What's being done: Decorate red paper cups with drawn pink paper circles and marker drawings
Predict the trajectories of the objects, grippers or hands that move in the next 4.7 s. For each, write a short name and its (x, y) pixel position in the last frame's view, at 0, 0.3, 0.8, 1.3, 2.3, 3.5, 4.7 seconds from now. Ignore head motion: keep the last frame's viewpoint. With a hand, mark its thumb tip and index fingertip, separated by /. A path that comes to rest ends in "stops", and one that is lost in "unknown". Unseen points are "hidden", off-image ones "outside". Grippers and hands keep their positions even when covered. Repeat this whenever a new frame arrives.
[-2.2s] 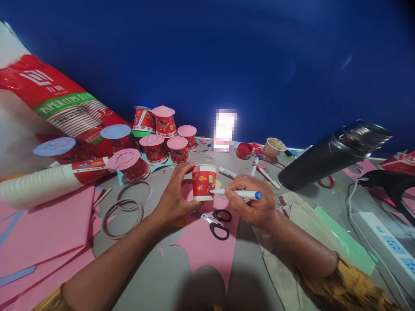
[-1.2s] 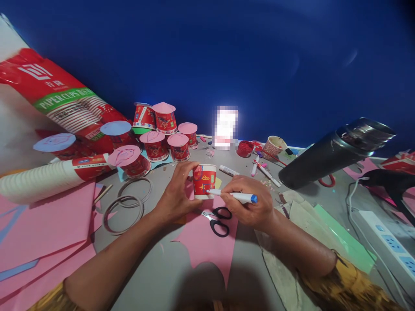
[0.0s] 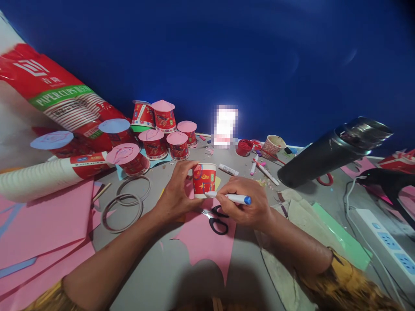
white marker with blue end: (230, 197) (232, 194) (237, 189) (229, 194) (234, 191) stops
left hand: (204, 193)/(202, 165) (203, 193)/(201, 165) (202, 192)/(200, 164) (209, 198)/(204, 167) (213, 201)/(203, 168) (214, 201)/(203, 167) (210, 199)/(202, 168)
right hand: (220, 193)/(220, 203) (224, 188)/(226, 201) (229, 183)/(229, 194) (219, 191)/(218, 198) (225, 185)/(226, 196) stops

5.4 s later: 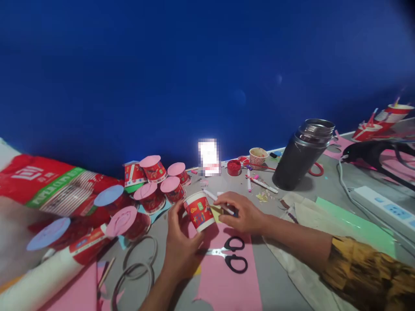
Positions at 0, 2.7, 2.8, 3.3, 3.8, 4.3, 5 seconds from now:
red printed paper cup without a lid: (199, 212) (201, 216) (201, 214) (197, 210) (195, 211) (188, 207) (194, 210)
white marker with blue end: (219, 201) (220, 209) stops
left hand: (204, 228)/(186, 203) (206, 220)/(186, 206) (208, 220)/(186, 205) (206, 222)/(185, 204) (193, 227)/(190, 205) (183, 219)/(195, 204) (190, 222)/(194, 203)
right hand: (222, 215)/(215, 206) (226, 221)/(224, 221) stops

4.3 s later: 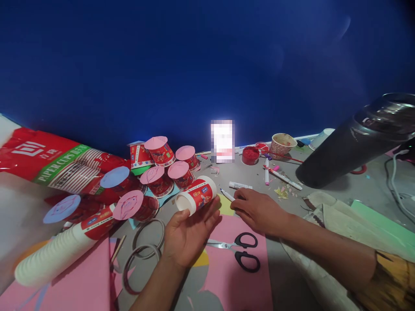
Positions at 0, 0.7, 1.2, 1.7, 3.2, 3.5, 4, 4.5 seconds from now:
red printed paper cup without a lid: (196, 195) (203, 199) (202, 198) (204, 201) (220, 212) (215, 211) (207, 203) (208, 202)
white marker with blue end: (231, 199) (231, 199) (232, 200) (231, 198) (243, 209) (241, 206) (237, 198) (244, 193)
left hand: (190, 209)/(204, 192) (198, 214)/(202, 190) (192, 205)/(202, 189) (214, 217)/(191, 189) (230, 235)/(206, 189) (219, 229)/(206, 193) (213, 220)/(197, 188) (210, 219)/(197, 188)
right hand: (237, 210)/(233, 211) (237, 211)/(234, 211) (237, 211)/(233, 211) (237, 211)/(233, 210) (228, 238)/(225, 184) (232, 222)/(225, 191) (244, 205)/(236, 192) (243, 205)/(232, 200)

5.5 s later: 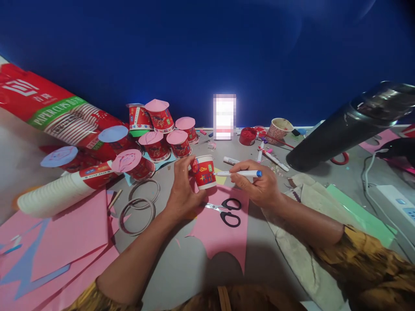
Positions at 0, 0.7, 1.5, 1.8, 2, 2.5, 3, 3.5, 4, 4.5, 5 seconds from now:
left hand: (204, 185)/(197, 157) (204, 188)/(199, 159) (204, 189)/(200, 159) (204, 189)/(201, 159) (205, 188)/(201, 159) (204, 189)/(203, 160) (205, 189)/(204, 161) (205, 189)/(204, 161) (204, 190)/(203, 161) (203, 187)/(202, 157) (213, 188)/(205, 160)

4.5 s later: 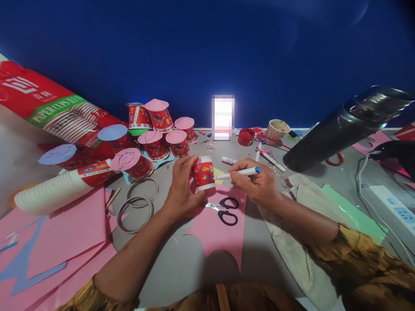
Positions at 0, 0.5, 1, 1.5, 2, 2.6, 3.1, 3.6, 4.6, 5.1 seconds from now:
red printed paper cup without a lid: (204, 173) (205, 175) (202, 178) (202, 173) (210, 181) (210, 178) (198, 167) (200, 171) (204, 169) (193, 173)
white marker with blue end: (238, 174) (236, 169) (235, 168) (230, 164) (222, 162) (224, 160) (236, 163) (236, 173) (229, 158) (230, 157)
left hand: (201, 187)/(200, 157) (211, 188)/(203, 159) (207, 187)/(195, 156) (199, 187)/(190, 155) (206, 190)/(201, 161) (205, 189)/(199, 162) (196, 182)/(188, 154) (196, 184)/(192, 155) (204, 187)/(192, 159) (180, 164)/(199, 165)
right hand: (231, 173)/(230, 176) (231, 171)/(227, 170) (231, 168)/(226, 168) (218, 181)/(217, 164) (212, 204)/(213, 161) (214, 200)/(217, 157) (231, 170)/(225, 160) (231, 172)/(228, 174) (226, 171)/(222, 163) (227, 170)/(224, 163)

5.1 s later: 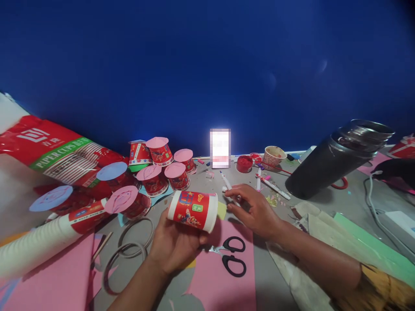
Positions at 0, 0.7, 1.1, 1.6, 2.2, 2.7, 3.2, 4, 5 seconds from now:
red printed paper cup without a lid: (193, 211) (207, 220) (211, 202) (200, 200) (201, 201) (217, 211) (200, 197) (201, 201) (205, 202)
white marker with blue end: (231, 190) (228, 198) (231, 194) (240, 187) (237, 187) hidden hidden (242, 187) (245, 188)
left hand: (180, 202)/(200, 201) (191, 199)/(208, 207) (206, 220)/(188, 189) (200, 216)/(187, 188) (202, 220)/(188, 189) (214, 232)/(204, 193) (204, 214)/(187, 186) (202, 219)/(189, 188) (202, 224)/(193, 188)
right hand: (229, 204)/(225, 197) (229, 209)/(227, 213) (233, 203)/(232, 208) (234, 193)/(236, 193) (241, 187)/(241, 183) (224, 233)/(216, 187) (228, 204)/(220, 191) (244, 193)/(245, 193) (272, 191)/(271, 180)

